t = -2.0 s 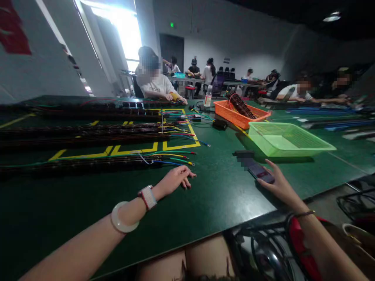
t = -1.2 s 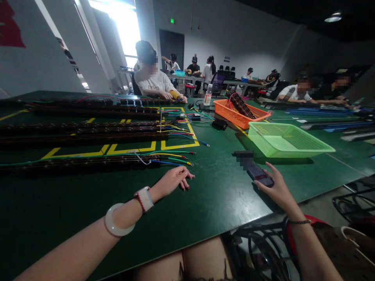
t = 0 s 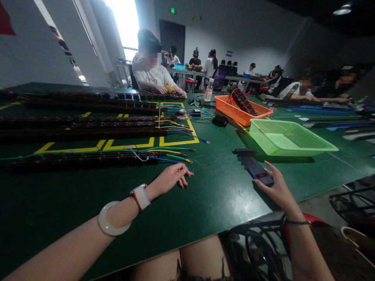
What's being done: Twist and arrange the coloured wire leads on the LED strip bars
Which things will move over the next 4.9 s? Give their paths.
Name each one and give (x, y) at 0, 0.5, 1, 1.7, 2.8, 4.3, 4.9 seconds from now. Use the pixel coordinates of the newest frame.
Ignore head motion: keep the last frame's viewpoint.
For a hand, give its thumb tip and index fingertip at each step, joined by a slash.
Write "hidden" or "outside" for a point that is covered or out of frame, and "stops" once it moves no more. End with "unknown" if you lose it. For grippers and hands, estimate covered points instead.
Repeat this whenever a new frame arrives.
black smartphone: (257, 170) (257, 170) (256, 170) (244, 183) (216, 196) (225, 191) (256, 171)
right hand: (256, 180)/(265, 162) (256, 181)/(265, 162) (256, 181)/(264, 163) (241, 194)/(252, 174) (242, 189)/(242, 189) (226, 210)/(241, 186) (255, 181)/(271, 168)

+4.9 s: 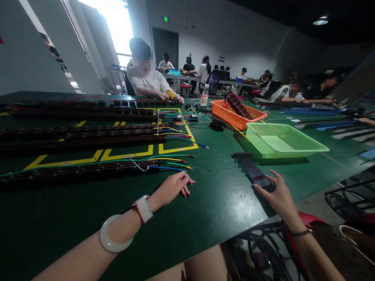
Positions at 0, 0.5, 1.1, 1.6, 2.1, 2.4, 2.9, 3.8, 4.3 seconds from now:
LED strip bar bundle with green wire and white tie: (67, 173) (67, 173) (67, 173) (24, 179) (14, 182) (6, 185) (2, 185) (2, 186) outside
left hand: (191, 177)/(192, 184) (193, 179)/(192, 185) (186, 172)/(188, 178) (173, 165)/(183, 173) (163, 166)/(168, 170) (163, 166)/(166, 170) (165, 166)/(171, 167) (167, 165)/(174, 166) (165, 165)/(175, 165)
right hand: (255, 185)/(270, 171) (221, 183)/(218, 171) (170, 169)/(168, 162) (170, 166)/(175, 169) (170, 173)/(170, 173) (170, 178)/(167, 175) (175, 172)/(181, 171) (180, 157)/(181, 158) (181, 158)/(176, 156)

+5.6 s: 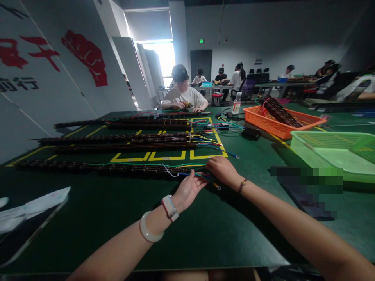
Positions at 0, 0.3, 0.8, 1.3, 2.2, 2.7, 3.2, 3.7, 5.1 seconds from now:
LED strip bar bundle with green wire and white tie: (101, 168) (102, 167) (102, 168) (102, 168) (103, 167) (103, 166) (103, 167) (100, 168) (116, 151)
left hand: (194, 169)/(203, 172) (193, 170)/(203, 173) (195, 170)/(202, 170) (194, 169)/(202, 171) (193, 169)/(200, 175) (198, 170)/(207, 180) (207, 177)/(208, 197) (208, 182)/(205, 201) (140, 158)/(140, 156)
right hand: (207, 166)/(209, 167) (206, 169)/(207, 170) (206, 179)/(214, 178) (212, 171)/(213, 170) (203, 176)/(214, 180) (206, 173)/(214, 176) (205, 176)/(213, 179) (180, 178)/(185, 167) (193, 140)/(195, 137)

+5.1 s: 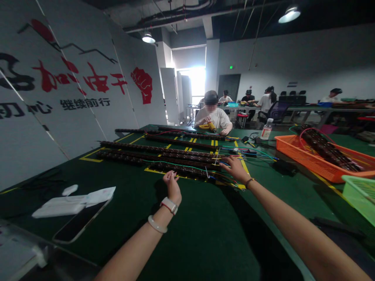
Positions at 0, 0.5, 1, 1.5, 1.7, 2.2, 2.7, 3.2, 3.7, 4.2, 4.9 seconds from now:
LED strip bar bundle with green wire and white tie: (155, 165) (155, 162) (159, 162) (159, 160) (159, 159) (160, 156) (161, 153) (166, 151) stops
LED strip bar bundle with red, yellow and blue leads: (161, 152) (163, 148) (165, 149) (169, 146) (169, 145) (178, 136) (174, 134) (166, 149) (158, 149) (148, 169) (153, 164)
left hand: (172, 174)/(172, 172) (161, 166)/(154, 164) (160, 163)/(154, 163) (158, 158)/(155, 160) unknown
right hand: (220, 165)/(222, 162) (227, 157)/(226, 155) (224, 156)/(228, 158) (224, 157)/(229, 160) (225, 154)/(230, 158) (224, 121)/(230, 127) (217, 116)/(224, 123) (215, 151)/(223, 156) (219, 174)/(223, 175) (215, 190)/(217, 189) (217, 192)/(218, 189)

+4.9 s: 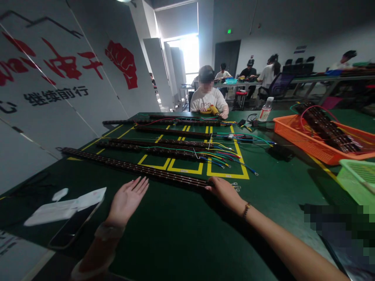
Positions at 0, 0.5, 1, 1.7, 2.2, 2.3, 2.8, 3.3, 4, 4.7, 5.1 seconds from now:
left hand: (135, 182)/(140, 176) (213, 201)/(222, 208) (230, 190)/(239, 193) (223, 187)/(228, 186) (222, 184)/(235, 188) (222, 184)/(235, 188) (222, 184)/(237, 190) (224, 187)/(234, 189) (224, 185)/(236, 190) (225, 185)/(235, 190) (223, 184)/(238, 194)
right hand: (207, 187)/(209, 184) (224, 191)/(222, 189) (226, 190)/(224, 190) (225, 196)/(219, 188) (233, 194)/(229, 189) (234, 193)/(229, 189) (234, 193)/(228, 187) (233, 184)/(237, 192) (233, 176)/(235, 184) (237, 190)/(239, 195) (233, 177)/(234, 182)

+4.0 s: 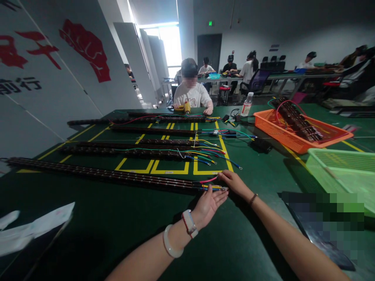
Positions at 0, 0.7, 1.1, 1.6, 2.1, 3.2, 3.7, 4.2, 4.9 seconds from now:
left hand: (211, 184)/(223, 189) (211, 184)/(222, 189) (210, 184)/(224, 192) (210, 185)/(223, 192) (212, 185)/(225, 193) (221, 193)/(227, 202) (216, 189)/(224, 189) (209, 185)/(218, 188) (207, 184)/(224, 188)
right hand: (219, 174)/(221, 181) (223, 187)/(226, 192) (219, 175)/(220, 180) (223, 181)/(228, 189) (223, 187)/(227, 191) (212, 188)/(213, 184) (215, 189)/(213, 188) (215, 194)/(211, 192) (222, 191)/(222, 189)

